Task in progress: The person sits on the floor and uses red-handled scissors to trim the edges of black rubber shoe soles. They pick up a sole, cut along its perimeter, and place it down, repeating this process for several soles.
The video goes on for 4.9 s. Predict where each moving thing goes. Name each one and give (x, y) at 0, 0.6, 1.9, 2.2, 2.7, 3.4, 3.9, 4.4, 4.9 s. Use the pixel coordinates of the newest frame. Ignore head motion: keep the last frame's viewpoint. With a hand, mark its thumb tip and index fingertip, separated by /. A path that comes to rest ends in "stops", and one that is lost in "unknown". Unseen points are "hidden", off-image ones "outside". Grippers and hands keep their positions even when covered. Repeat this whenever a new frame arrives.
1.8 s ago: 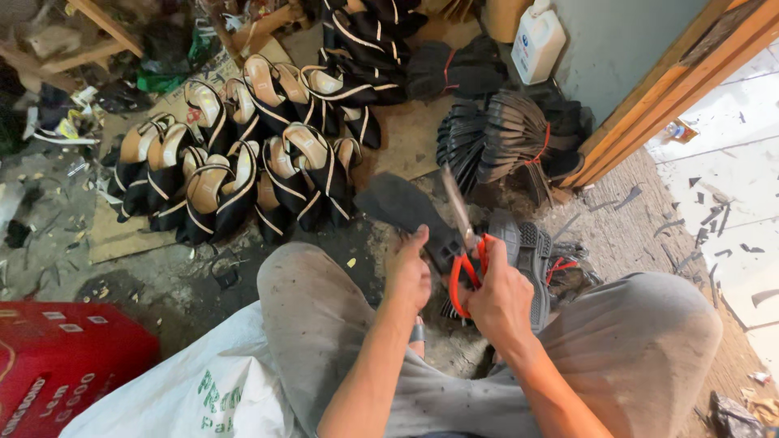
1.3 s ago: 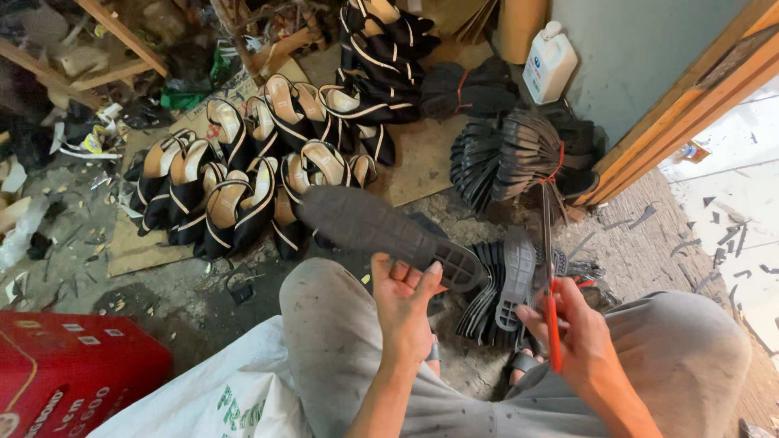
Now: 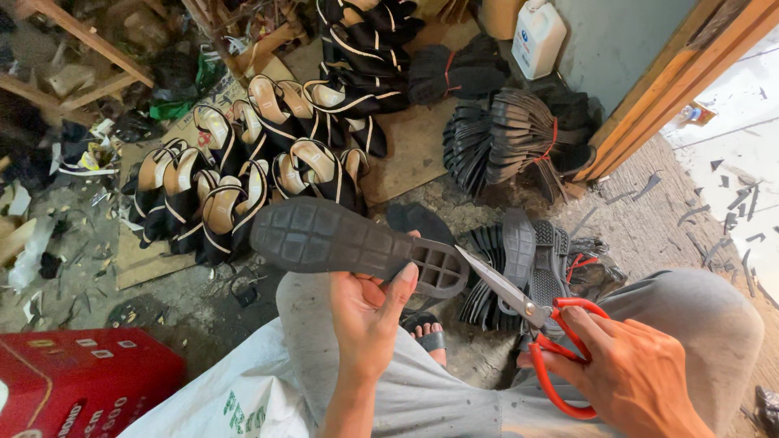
red-handled scissors: (536, 315) (541, 317) (509, 316) (538, 308) (521, 337) (529, 315) (523, 310) (527, 312) (548, 320)
black rubber sole: (357, 246) (372, 241) (356, 303) (369, 261) (392, 270) (424, 277) (458, 303) (457, 312) (436, 340)
left hand: (411, 272)/(383, 240) (422, 277)/(400, 239) (422, 296)/(322, 284) (400, 278)/(383, 260) (399, 273)/(385, 260) (426, 285)/(428, 283) (458, 300)/(460, 287) (460, 307)/(461, 296) (446, 329)/(462, 294)
right hand: (534, 362)/(567, 319) (543, 363)/(573, 321) (488, 354)/(526, 327) (528, 342)/(553, 320) (524, 373)/(547, 329) (522, 351)/(550, 313) (519, 349)/(547, 310) (523, 347)/(554, 312) (563, 360)/(581, 311)

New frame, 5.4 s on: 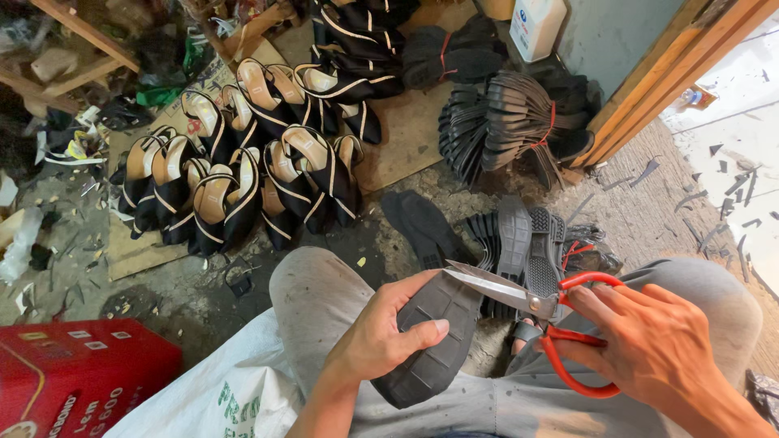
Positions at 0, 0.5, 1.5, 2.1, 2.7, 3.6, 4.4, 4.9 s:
red-handled scissors: (542, 308) (554, 298) (521, 305) (522, 307) (523, 307) (518, 302) stops
black rubber sole: (430, 338) (427, 335) (393, 277) (391, 262) (389, 261) (401, 268) (403, 261) (407, 262)
left hand: (441, 327)/(461, 286) (448, 325)/(459, 300) (426, 284)/(367, 242) (420, 279)/(379, 223) (420, 282)/(379, 222) (435, 294)/(395, 226) (437, 289)/(408, 246) (442, 300)/(418, 256)
right hand: (558, 347)/(581, 304) (571, 341)/(589, 297) (510, 341)/(552, 302) (520, 342)/(554, 297) (522, 342)/(549, 300) stops

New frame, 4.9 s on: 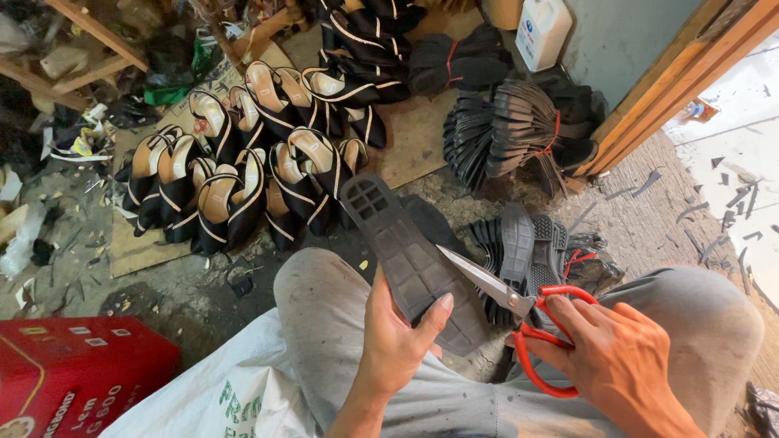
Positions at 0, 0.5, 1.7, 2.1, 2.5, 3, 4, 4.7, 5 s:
red-handled scissors: (520, 305) (523, 305) (513, 316) (513, 305) (539, 285) (565, 270) (562, 276) (550, 283) (522, 314)
black rubber sole: (411, 265) (430, 259) (444, 291) (454, 297) (421, 265) (324, 250) (364, 262) stops
black rubber sole: (433, 225) (433, 225) (433, 225) (433, 225) (433, 225) (433, 225) (429, 217) (473, 286) (452, 313)
left hand: (446, 304)/(422, 259) (451, 288)/(428, 257) (428, 280)/(427, 273) (443, 288)/(441, 269) (388, 255)/(381, 238) (321, 247)/(311, 225) (445, 214)/(384, 210) (453, 243)/(454, 226) (441, 307)/(444, 287)
right hand: (520, 344)/(548, 303) (520, 339)/(550, 303) (511, 353)/(539, 312) (511, 339)/(539, 307) (528, 314)/(559, 301) (549, 300)/(576, 298) (548, 297)/(541, 299) (542, 316)/(561, 298) (520, 347)/(551, 307)

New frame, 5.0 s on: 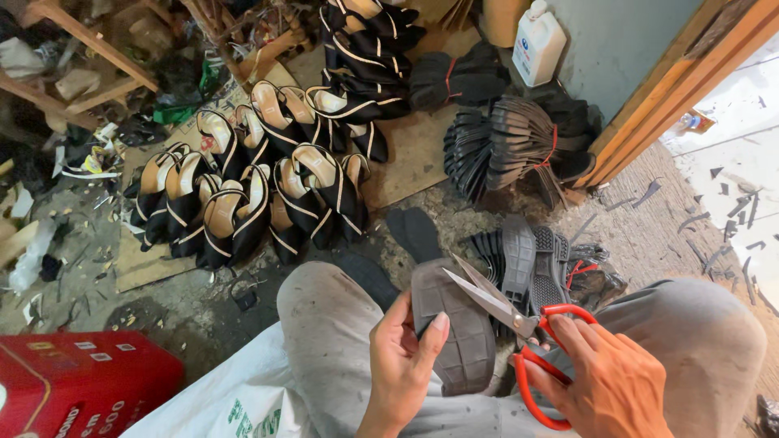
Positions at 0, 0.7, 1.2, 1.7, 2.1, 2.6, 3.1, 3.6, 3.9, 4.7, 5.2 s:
red-handled scissors: (525, 326) (537, 321) (542, 329) (551, 317) (549, 312) (521, 336) (519, 334) (530, 325) (530, 333) (512, 319) (528, 317)
black rubber sole: (453, 325) (442, 351) (424, 368) (424, 357) (412, 288) (391, 283) (404, 289) (414, 291) (446, 309) (452, 330) (437, 356)
left hand: (443, 319)/(445, 299) (438, 326)/(446, 299) (430, 343)/(452, 304) (433, 325)/(445, 298) (432, 317)/(414, 260) (445, 317)/(409, 288) (455, 327)/(422, 285) (471, 337)/(447, 295) (415, 293)/(414, 274) (445, 309)/(443, 298) (440, 325)/(443, 318)
right hand: (524, 360)/(553, 318) (541, 358)/(569, 312) (565, 371)/(576, 317) (567, 357)/(588, 317) (548, 347)/(571, 316) (521, 369)/(551, 326) (519, 371)/(545, 328) (527, 363)/(542, 322) (513, 376)/(530, 363) (511, 356)/(539, 309) (537, 355)/(557, 308)

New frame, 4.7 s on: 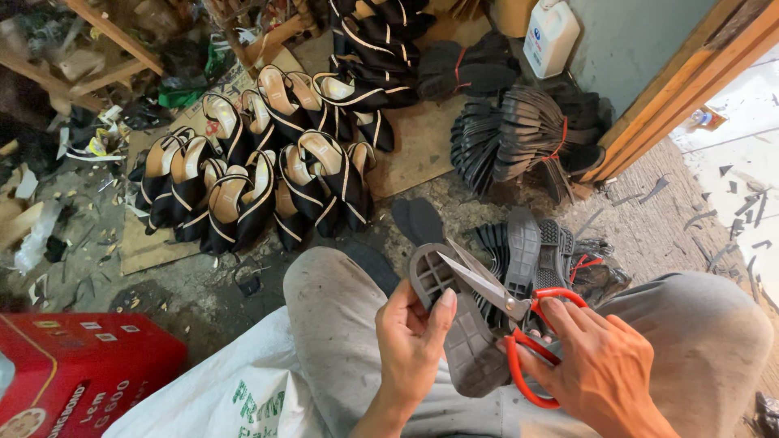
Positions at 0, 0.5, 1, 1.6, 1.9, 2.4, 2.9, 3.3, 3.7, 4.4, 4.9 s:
red-handled scissors: (516, 309) (532, 308) (548, 302) (534, 314) (520, 320) (533, 303) (538, 284) (545, 286) (557, 276) (560, 282) (564, 284)
black rubber sole: (456, 319) (441, 343) (428, 340) (405, 270) (404, 265) (400, 261) (375, 268) stops
black rubber sole: (426, 220) (426, 220) (426, 220) (426, 220) (426, 220) (426, 220) (426, 220) (433, 230) (441, 235) (445, 230) (452, 223)
left hand: (451, 297)/(449, 287) (445, 313)/(449, 306) (439, 303)/(445, 289) (448, 307)/(410, 241) (454, 311)/(421, 257) (425, 281)/(410, 250) (389, 253)/(333, 235) (454, 254)/(413, 242) (455, 238)/(432, 229) (460, 234)/(434, 230) (473, 252)/(430, 220)
right hand: (514, 346)/(544, 300) (540, 345)/(562, 300) (559, 343)/(581, 305) (536, 353)/(562, 309) (519, 355)/(545, 309) (530, 339)/(558, 301) (529, 313)/(559, 303) (536, 318)/(559, 305) (545, 307)/(564, 309) stops

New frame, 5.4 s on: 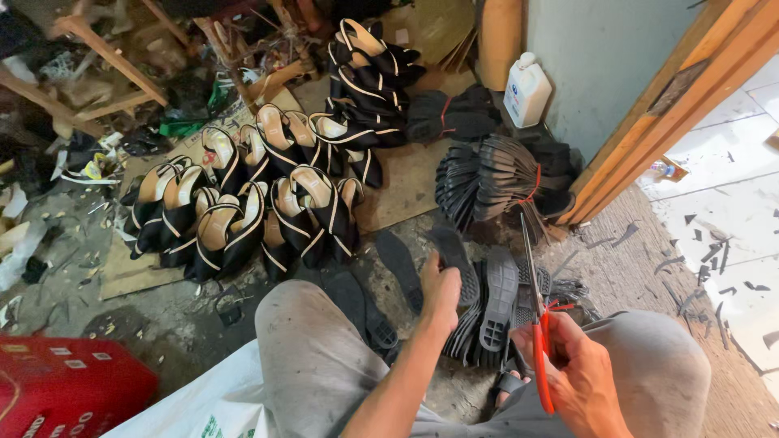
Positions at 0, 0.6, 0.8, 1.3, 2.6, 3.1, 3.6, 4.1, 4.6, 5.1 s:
red-handled scissors: (537, 310) (524, 358) (523, 357) (504, 361) (499, 349) (495, 353) (497, 352) (509, 337) (526, 321) (527, 322)
black rubber sole: (453, 259) (466, 347) (451, 349) (412, 348) (309, 279) (296, 283) (303, 275) (325, 268) hidden hidden
black rubber sole: (399, 265) (399, 265) (399, 265) (399, 265) (399, 265) (399, 265) (399, 265) (399, 265) (399, 265) (407, 251)
left hand: (459, 260)/(459, 244) (435, 313)/(413, 274) (434, 318)/(440, 298) (415, 312)/(420, 306) (369, 298)/(316, 272) (360, 299)/(310, 276) (361, 297)/(319, 265) (348, 287)/(304, 247) (415, 230)/(387, 216) (428, 241)/(422, 247)
right hand: (522, 342)/(529, 333) (507, 406)/(521, 354) (499, 399)/(510, 370) (501, 398)/(529, 353) (482, 384)/(516, 352) (484, 391)/(519, 351) (491, 389)/(519, 348) (504, 372)/(532, 340) (515, 355)/(539, 343) (519, 351)/(536, 335)

